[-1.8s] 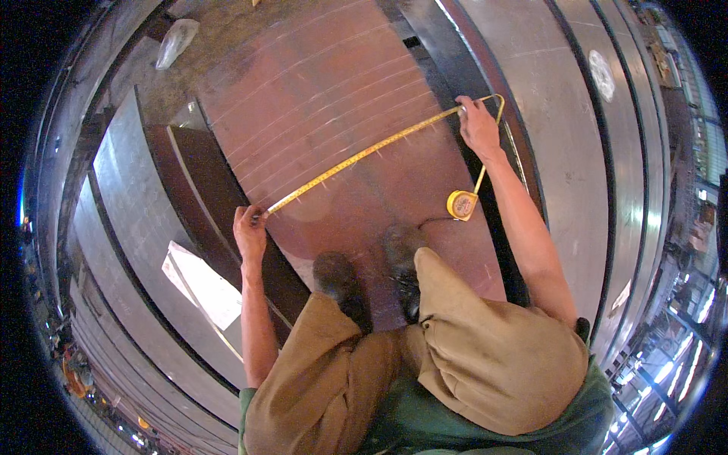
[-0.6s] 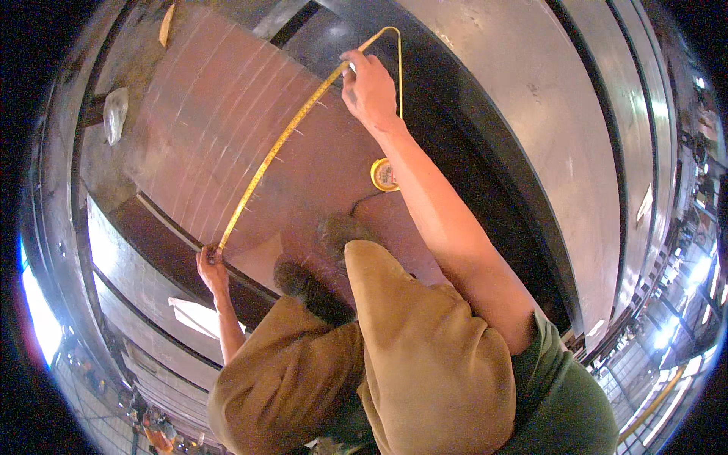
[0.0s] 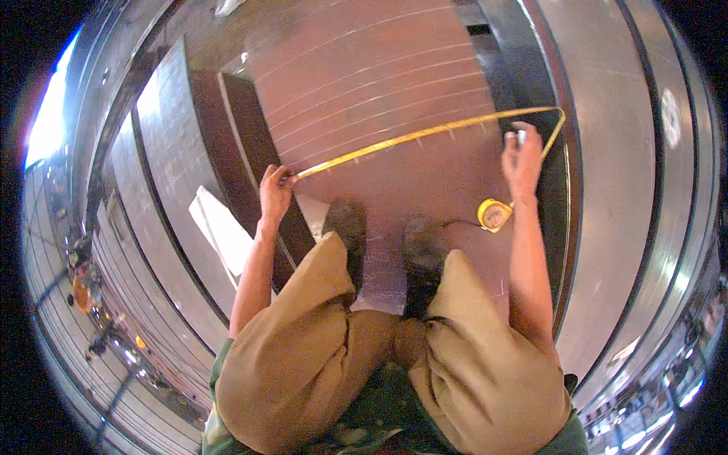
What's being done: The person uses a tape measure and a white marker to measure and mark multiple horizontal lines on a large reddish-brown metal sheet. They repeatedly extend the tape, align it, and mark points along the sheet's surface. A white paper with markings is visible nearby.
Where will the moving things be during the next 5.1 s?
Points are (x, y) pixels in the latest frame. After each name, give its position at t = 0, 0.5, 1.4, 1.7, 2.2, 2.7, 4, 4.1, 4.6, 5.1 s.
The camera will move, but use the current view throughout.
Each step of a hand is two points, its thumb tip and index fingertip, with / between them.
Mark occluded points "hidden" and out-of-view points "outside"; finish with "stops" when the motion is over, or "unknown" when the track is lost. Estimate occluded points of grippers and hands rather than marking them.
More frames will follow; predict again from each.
yellow tape measure: (404, 139) (396, 145) stops
white chalk marker: (521, 136) (528, 117) (530, 114) (531, 114) (532, 112) (531, 111) (531, 116) stops
right hand: (512, 133)/(517, 125) (526, 116)/(525, 109) (529, 113)/(529, 107) (530, 114)/(529, 107) (530, 111)/(529, 105) (530, 109)/(529, 103) (532, 114)/(531, 107) stops

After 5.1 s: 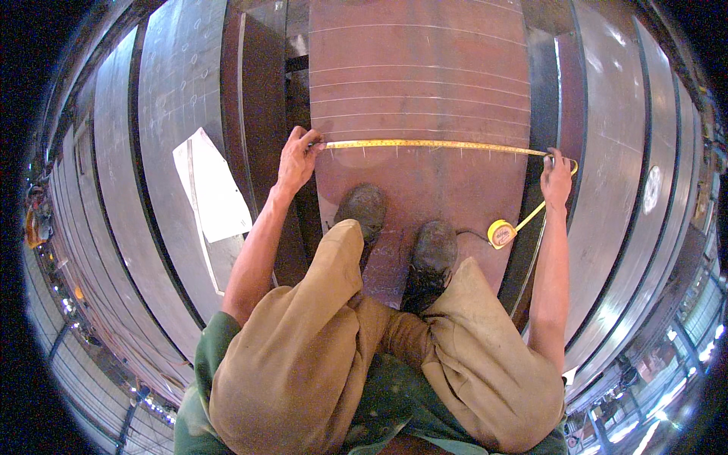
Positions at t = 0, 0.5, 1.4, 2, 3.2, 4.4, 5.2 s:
white chalk marker: (549, 158) (550, 159) (550, 159) (553, 162) (404, 150) (437, 211) (470, 158)
right hand: (547, 157)/(550, 148) (548, 156)/(549, 151) (548, 156)/(549, 151) (549, 157)/(554, 151) (402, 153)/(407, 153) (417, 207)/(419, 201) (468, 158)/(470, 160)

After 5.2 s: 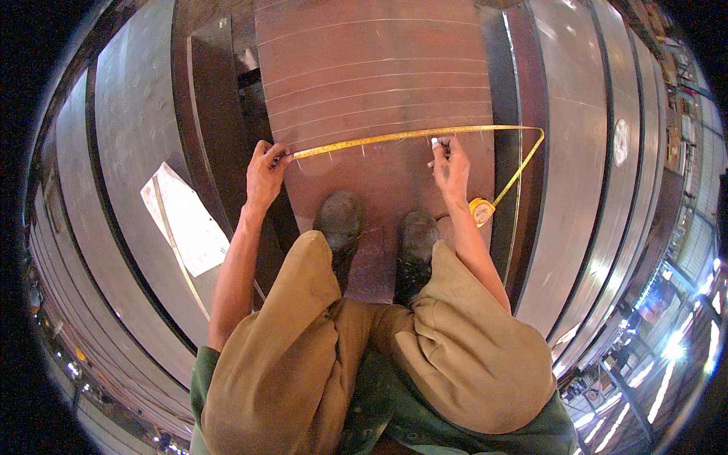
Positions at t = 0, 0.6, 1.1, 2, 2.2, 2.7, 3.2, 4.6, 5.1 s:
white chalk marker: (436, 143) (439, 141) (437, 137) (439, 131) (439, 131) (444, 130) (426, 139) (444, 146) (455, 136)
right hand: (433, 144)/(436, 145) (440, 143)/(445, 141) (437, 140)/(442, 134) (441, 129)/(444, 123) (442, 129)/(444, 124) (443, 133)/(446, 124) (427, 141)/(430, 139) (443, 148)/(446, 146) (456, 136)/(459, 135)

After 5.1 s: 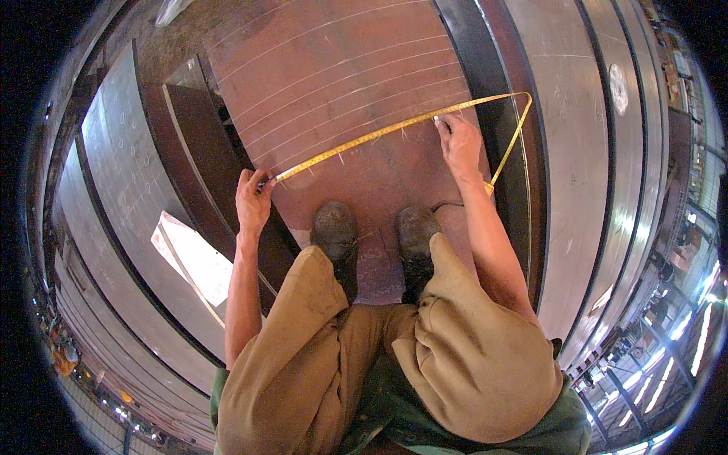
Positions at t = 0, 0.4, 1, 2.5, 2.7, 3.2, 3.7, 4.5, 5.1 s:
white chalk marker: (437, 121) (435, 121) (434, 119) (462, 112) (461, 112) (469, 147) (476, 182) (498, 189) (495, 186)
right hand: (438, 120)/(441, 118) (436, 120)/(440, 120) (434, 121)/(438, 120) (462, 113)/(465, 112) (462, 112)/(465, 113) (464, 147)/(469, 145) (475, 186)/(483, 181) (484, 190)/(505, 173) (531, 102)/(532, 95)

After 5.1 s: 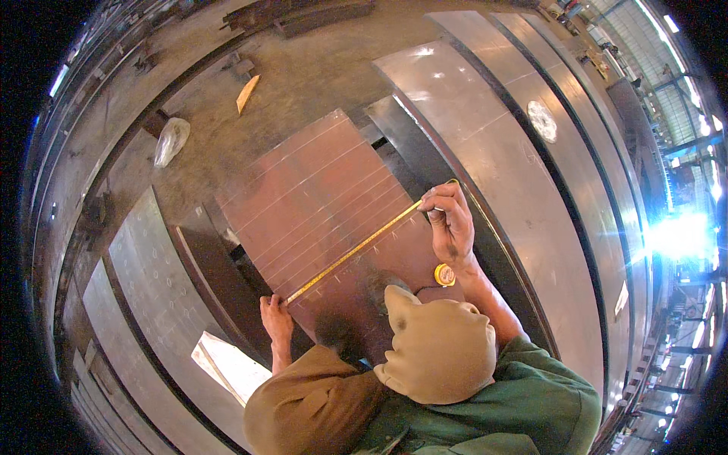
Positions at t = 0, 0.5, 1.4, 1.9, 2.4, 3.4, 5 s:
yellow tape measure: (358, 247) (358, 249) (327, 218) (314, 211) (307, 195) stops
white chalk marker: (460, 263) (456, 262) (433, 241) (431, 232) (429, 222) (429, 221) (429, 210)
left hand: (284, 302)/(279, 300) (281, 303)/(280, 301) (256, 274)/(254, 270) (247, 265)/(245, 262) (245, 244)/(241, 240) (255, 235)/(249, 231) (243, 245)/(240, 243)
right hand: (429, 206)/(424, 204) (448, 273)/(455, 253) (420, 248)/(430, 228) (419, 236)/(430, 215) (415, 228)/(425, 207) stops

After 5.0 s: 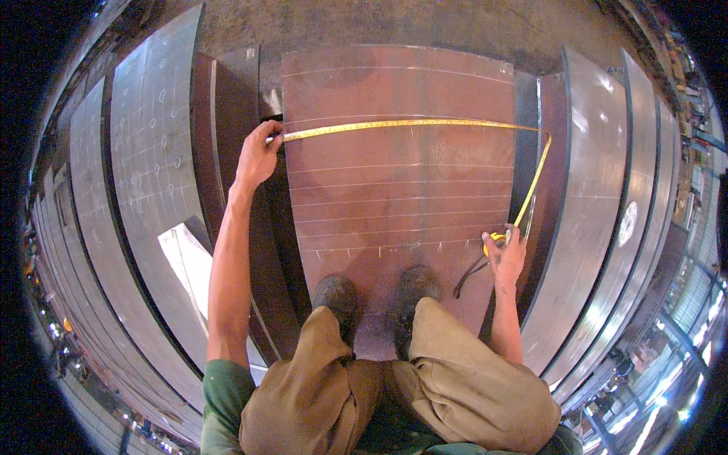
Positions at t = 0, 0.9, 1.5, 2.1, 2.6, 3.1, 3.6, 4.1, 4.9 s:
white chalk marker: (507, 235) (507, 239) (506, 239) (506, 240) (506, 239) (516, 224) (451, 136) stops
right hand: (485, 236)/(510, 225) (487, 233)/(513, 229) (486, 234)/(512, 229) (485, 234)/(513, 229) (485, 234)/(513, 229) (505, 216)/(520, 212) (453, 145)/(456, 137) stops

